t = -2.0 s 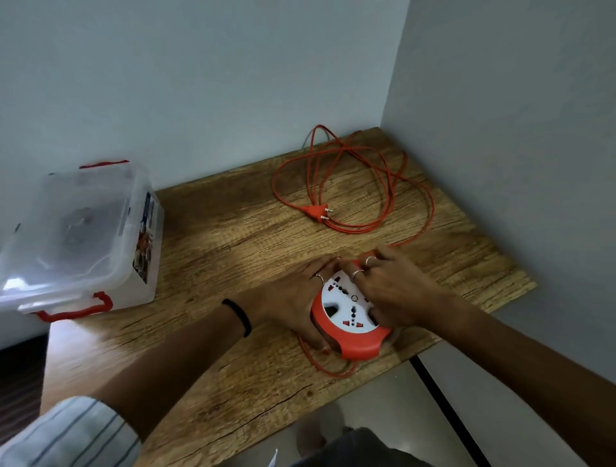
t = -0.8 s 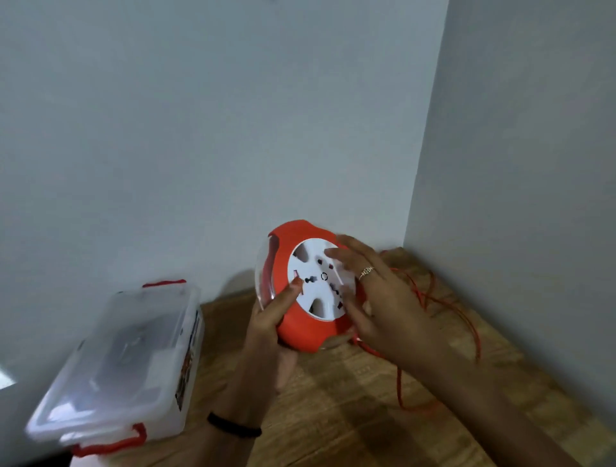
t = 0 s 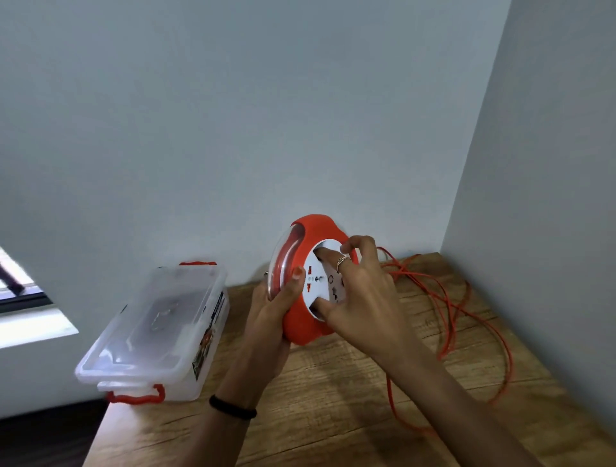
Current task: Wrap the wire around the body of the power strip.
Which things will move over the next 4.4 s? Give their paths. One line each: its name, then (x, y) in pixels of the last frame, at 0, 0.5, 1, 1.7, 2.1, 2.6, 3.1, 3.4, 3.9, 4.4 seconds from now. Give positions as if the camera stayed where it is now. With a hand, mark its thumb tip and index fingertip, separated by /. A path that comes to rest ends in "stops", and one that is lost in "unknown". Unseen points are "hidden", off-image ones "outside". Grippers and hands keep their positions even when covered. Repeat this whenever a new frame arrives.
orange and white extension cord reel: (312, 279) (322, 273) (335, 275) (329, 293) (333, 294) (335, 303) (323, 293) (329, 294) (328, 288) (332, 294)
left hand: (302, 276)/(309, 255) (282, 258)/(331, 247) (321, 242)/(354, 237) (307, 271)/(351, 265) (351, 298)/(350, 262) (337, 287)/(357, 288) (307, 253)/(348, 266) (293, 253)/(339, 257) (295, 249)/(343, 259) (331, 261)/(363, 269)
right hand: (313, 297)/(313, 246) (339, 289)/(311, 250) (353, 283)/(328, 259) (323, 301)/(329, 282) (333, 288)/(329, 284) (337, 293)/(332, 299) (357, 276)/(348, 281) (327, 295)/(333, 249) (325, 293)/(334, 249) (328, 282)/(335, 279)

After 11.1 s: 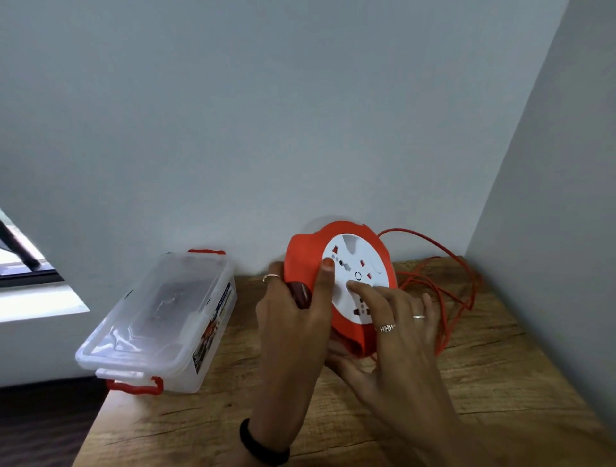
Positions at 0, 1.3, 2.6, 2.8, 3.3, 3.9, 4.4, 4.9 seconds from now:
orange and white extension cord reel: (342, 285) (341, 292) (324, 297) (325, 291) (325, 294) (315, 295) (323, 299) (327, 300)
left hand: (328, 256)/(318, 267) (316, 239)/(309, 265) (314, 257)/(310, 291) (300, 251)/(305, 270) (304, 254)/(310, 277) (287, 259)/(295, 274) (294, 257)/(304, 273) (316, 251)/(317, 268)
right hand: (325, 339)/(351, 281) (352, 316)/(322, 275) (338, 261)/(341, 259) (316, 305)/(331, 253) (310, 287)/(341, 249) (326, 316)/(308, 269) (340, 323)/(313, 276) (329, 328)/(316, 270)

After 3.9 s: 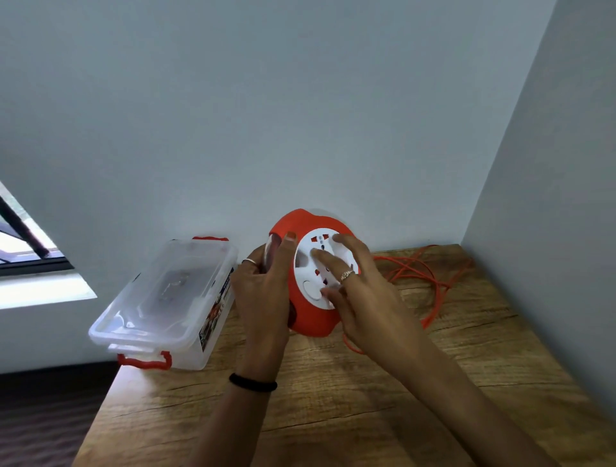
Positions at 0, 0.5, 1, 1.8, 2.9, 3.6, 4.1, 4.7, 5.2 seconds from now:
orange and white extension cord reel: (316, 271) (322, 275) (327, 274) (326, 255) (322, 273) (324, 264) (323, 264) (318, 260) (328, 268)
left hand: (289, 236)/(297, 251) (295, 235)/(305, 249) (316, 227)/(317, 244) (303, 202)/(295, 235) (313, 234)/(315, 253) (299, 219)/(304, 238) (310, 223)/(313, 239) (292, 220)/(297, 242) (302, 222)/(307, 235)
right hand: (325, 291)/(309, 246) (338, 298)/(313, 252) (328, 301)/(316, 248) (324, 289)/(299, 235) (320, 243)/(349, 246) (319, 289)/(315, 231) (311, 256)/(342, 224) (337, 302)/(316, 245) (344, 295)/(310, 247)

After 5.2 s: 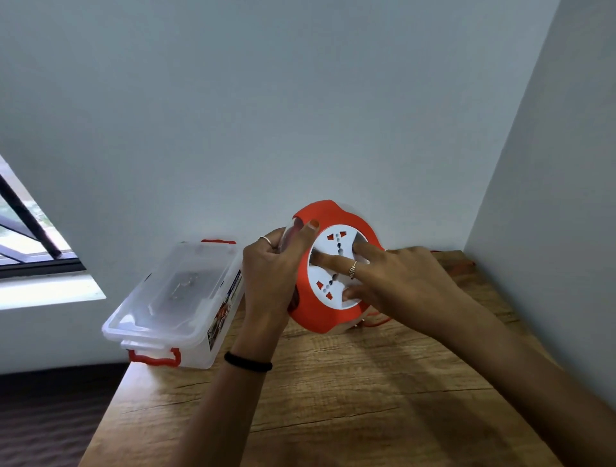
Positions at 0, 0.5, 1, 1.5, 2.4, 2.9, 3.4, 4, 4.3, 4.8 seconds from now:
orange and white extension cord reel: (334, 267) (336, 266) (331, 271) (328, 267) (329, 275) (325, 265) (330, 264) (334, 273) (351, 277) (364, 256)
left hand: (310, 222)/(315, 235) (321, 225)/(322, 244) (310, 232)/(314, 248) (304, 227)/(309, 238) (324, 240)/(323, 246) (302, 226)/(306, 238) (302, 223)/(308, 230) (312, 227)/(310, 254) (343, 221)/(333, 244) (372, 260)/(345, 234)
right hand: (349, 293)/(318, 246) (319, 275)/(345, 230) (353, 268)/(364, 235) (331, 297)/(326, 234) (321, 269)/(346, 242) (343, 286)/(339, 240) (342, 289)/(316, 240) (364, 251)/(365, 231) (368, 246)/(351, 240) (385, 228)/(376, 224)

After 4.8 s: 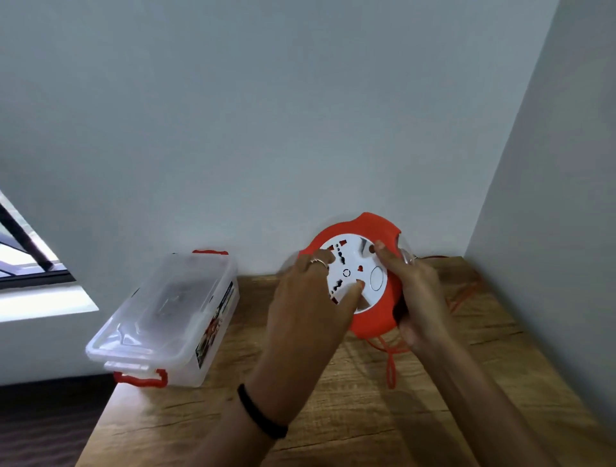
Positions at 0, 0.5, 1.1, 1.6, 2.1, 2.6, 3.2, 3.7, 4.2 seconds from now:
orange and white extension cord reel: (354, 274) (371, 284) (372, 284) (372, 289) (377, 273) (385, 283) (367, 295) (375, 323) (379, 307)
left hand: (362, 279)/(334, 250) (395, 294)/(384, 252) (381, 302)/(382, 253) (374, 302)/(378, 252) (359, 291)/(378, 254) (345, 299)/(394, 269) (339, 314)/(384, 282) (365, 319)/(396, 285) (350, 322)/(401, 288)
right hand: (375, 245)/(367, 239) (399, 256)/(387, 246) (399, 255)/(381, 249) (400, 257)/(381, 252) (421, 240)/(409, 236) (368, 219)/(373, 249) (401, 257)/(389, 242) (441, 267)/(440, 247) (437, 316)/(431, 290)

